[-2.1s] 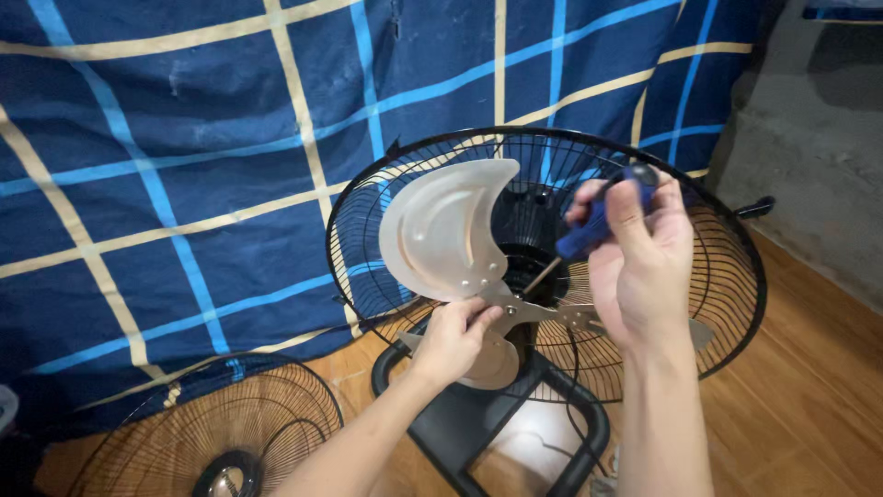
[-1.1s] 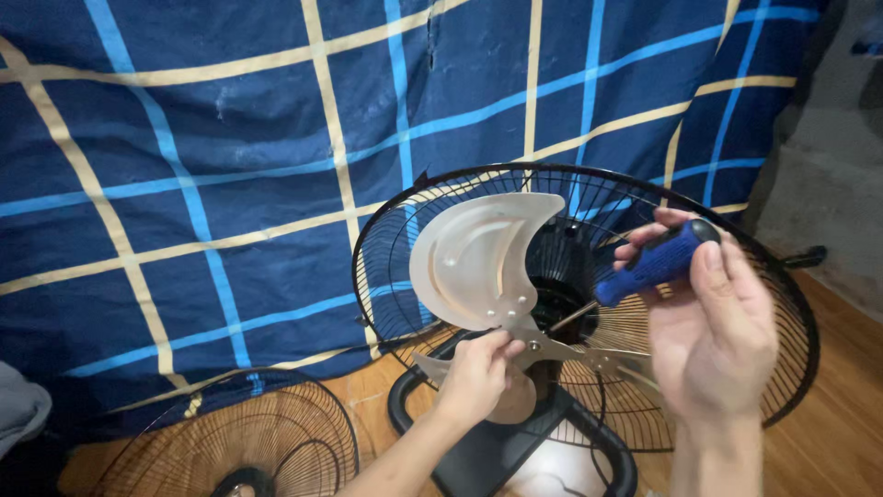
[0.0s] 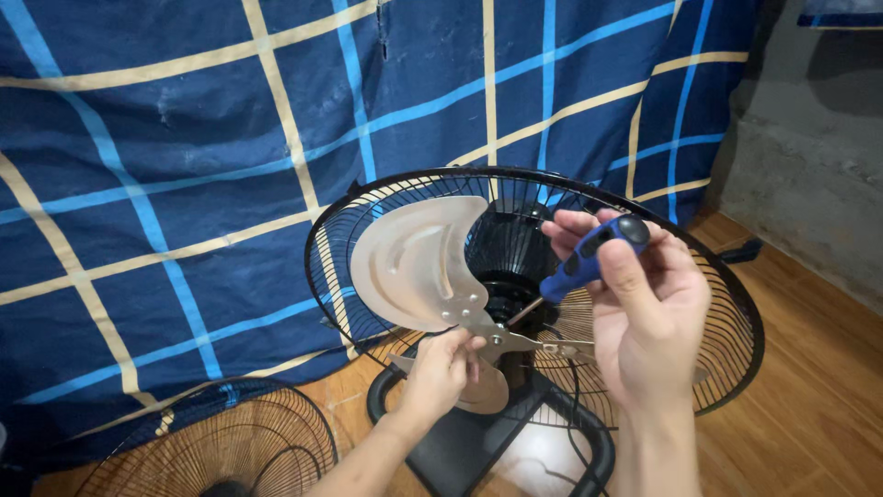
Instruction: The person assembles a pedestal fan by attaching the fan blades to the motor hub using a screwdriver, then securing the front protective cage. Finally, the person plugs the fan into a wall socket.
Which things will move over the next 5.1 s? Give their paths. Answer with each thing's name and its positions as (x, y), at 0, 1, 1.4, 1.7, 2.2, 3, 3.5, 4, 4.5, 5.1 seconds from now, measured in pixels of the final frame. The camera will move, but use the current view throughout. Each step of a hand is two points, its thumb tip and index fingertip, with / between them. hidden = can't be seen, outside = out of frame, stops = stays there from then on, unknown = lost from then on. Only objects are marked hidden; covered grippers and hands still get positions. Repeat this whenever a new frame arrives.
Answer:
blue-handled screwdriver: (573, 273) (572, 264) (573, 266) (568, 270) (563, 270) (555, 261) (560, 268) (562, 270) (566, 274) (575, 269)
right hand: (610, 244)/(604, 224) (625, 237)/(612, 214) (646, 231)/(608, 206) (590, 231)/(598, 212) (581, 233)/(601, 215) (602, 221)/(595, 207) (595, 226)/(596, 215) (571, 220)/(604, 205) (630, 225)/(606, 211) (653, 228)/(613, 204)

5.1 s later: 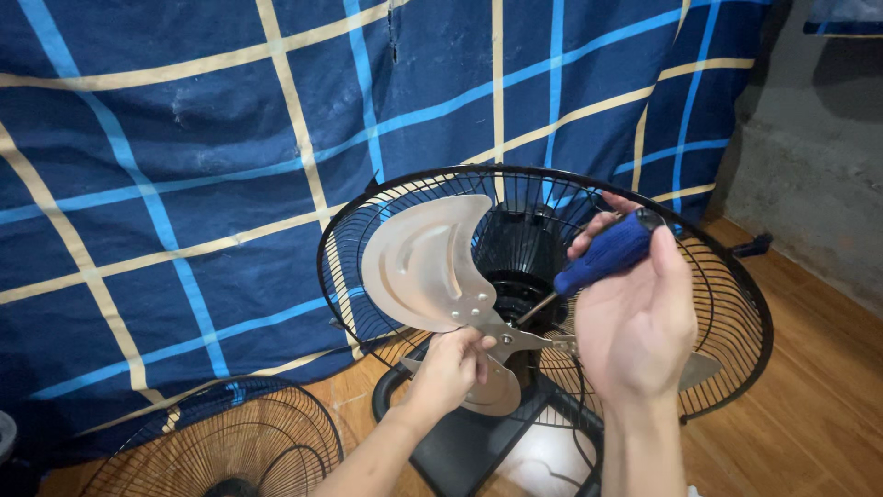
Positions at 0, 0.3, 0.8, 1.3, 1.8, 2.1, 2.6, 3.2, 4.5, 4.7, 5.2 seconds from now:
blue-handled screwdriver: (585, 269) (572, 274) (572, 267) (580, 266) (573, 273) (575, 276) (566, 266) (562, 268) (588, 279) (590, 279) (582, 277)
right hand: (665, 228)/(624, 205) (587, 235)/(621, 217) (612, 239)/(602, 215) (658, 228)/(611, 203) (592, 233)/(608, 217) (620, 227)/(589, 224) (598, 230)/(589, 209) (583, 230)/(584, 220) (625, 224)/(614, 227) (628, 225)/(615, 232) (581, 242)/(613, 255)

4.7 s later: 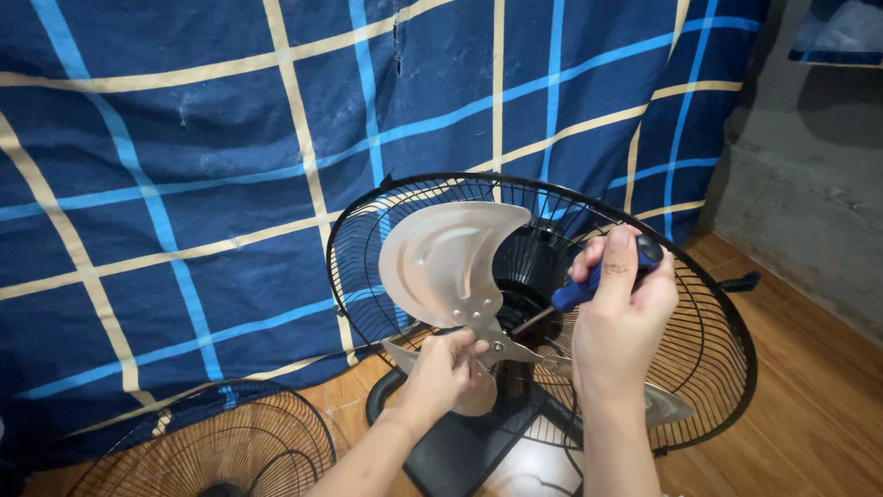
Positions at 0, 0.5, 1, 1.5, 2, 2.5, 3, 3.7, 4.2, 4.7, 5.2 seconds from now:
blue-handled screwdriver: (584, 286) (576, 283) (618, 295) (627, 339) (623, 338) (623, 329) (626, 330) (640, 321) (692, 450) outside outside
metal three-blade fan propeller: (498, 345) (500, 340) (497, 327) (498, 332) (493, 332) (491, 325) (485, 323) (491, 324) (475, 323) stops
left hand: (463, 353)/(469, 358) (467, 353)/(473, 359) (485, 334)/(477, 351) (477, 332)/(475, 321) (492, 383)/(504, 358) (485, 336)/(493, 293) (474, 413)/(490, 396) (513, 345)/(528, 317) (513, 327)/(516, 311) (520, 324)/(522, 313) (533, 325)/(529, 310)
right hand: (621, 234)/(608, 241) (575, 250)/(606, 263) (641, 233)/(651, 263) (611, 284)/(636, 299) (623, 271)/(643, 284) (620, 269)/(646, 281) (623, 270)/(647, 283) (630, 281)/(665, 281) (702, 431)/(722, 403) outside outside

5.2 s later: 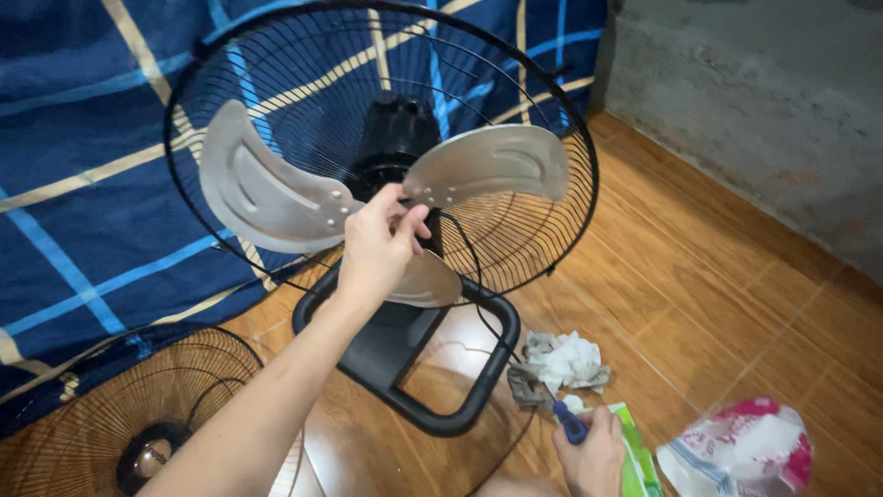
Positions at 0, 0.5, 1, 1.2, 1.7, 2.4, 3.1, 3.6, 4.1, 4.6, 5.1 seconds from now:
blue-handled screwdriver: (564, 416) (559, 434) (554, 435) (554, 434) (554, 455) (558, 490) outside stops
metal three-blade fan propeller: (382, 218) (386, 211) (389, 201) (392, 191) (393, 189) (417, 189) stops
pile of crumpled used wipes: (561, 364) (561, 364) (561, 364) (561, 364) (561, 364) (561, 364) (595, 354) (589, 355) (630, 392) (659, 393) (659, 393)
small crumpled wipe: hidden hidden hidden hidden hidden hidden hidden hidden (561, 345) (561, 345) (609, 358)
left hand: (423, 208)/(419, 194) (429, 205)/(433, 196) (431, 193)/(434, 186) (434, 192)/(437, 180) (428, 222)/(422, 168) (438, 303)/(434, 275) (429, 332)/(430, 319) (432, 330)/(440, 320) (451, 334)/(459, 319) (461, 336)/(471, 318) (446, 349)/(457, 335)
right hand: (561, 426)/(584, 420) (552, 453)/(576, 448) (542, 460)/(567, 449) (546, 463)/(566, 454) (541, 479)/(559, 457) outside/(557, 491) (554, 375)/(550, 357) (582, 398)/(560, 353) (624, 405)/(632, 375) (601, 384)/(576, 347) (611, 384)/(608, 354)

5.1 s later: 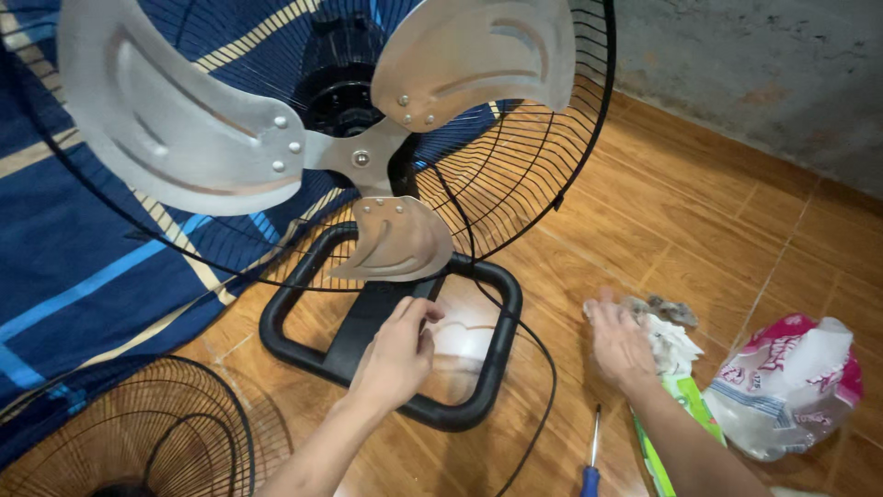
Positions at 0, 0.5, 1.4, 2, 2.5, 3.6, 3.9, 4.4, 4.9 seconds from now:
black wire front fan cage: (127, 463) (127, 463) outside outside outside hidden hidden hidden hidden
small crumpled wipe: (596, 309) (559, 315) stops
left hand: (424, 334)/(434, 316) (372, 364)/(374, 318) (267, 474)/(236, 444) outside outside outside outside outside outside
right hand: (601, 336)/(592, 306) (554, 351)/(556, 338) (206, 427)/(220, 421) (203, 416)/(199, 420) (197, 424)/(198, 405) (370, 219)/(366, 258) (443, 195)/(431, 232) (562, 152)/(532, 206) (573, 48)/(541, 102)

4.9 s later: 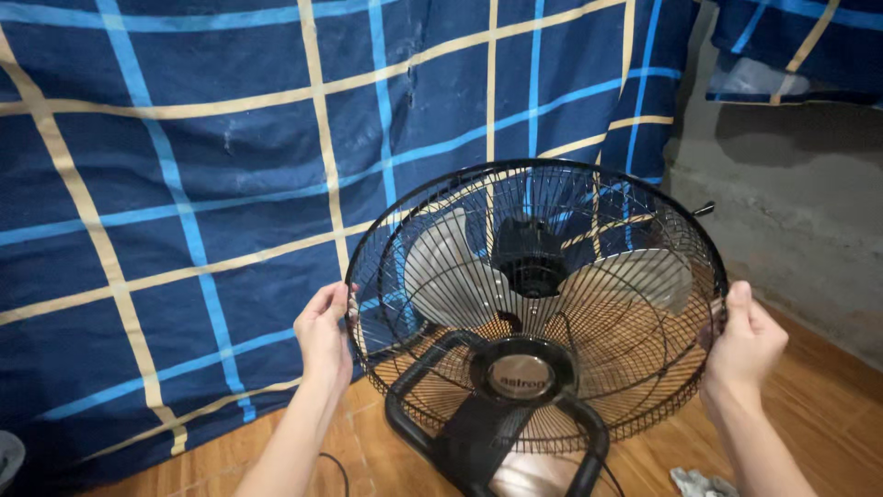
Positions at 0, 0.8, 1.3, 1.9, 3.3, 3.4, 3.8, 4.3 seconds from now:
black wire front fan cage: (530, 338) (534, 287) (530, 296) (525, 298) stops
left hand: (341, 285)/(351, 283) (354, 252)/(356, 269) (353, 253)/(354, 271) stops
right hand: (744, 287)/(717, 310) (732, 246)/(709, 273) (726, 266)/(702, 289) (719, 282)/(696, 306) (713, 280)/(695, 310) (711, 281)/(694, 310) (719, 280)/(696, 302) (719, 276)/(694, 294)

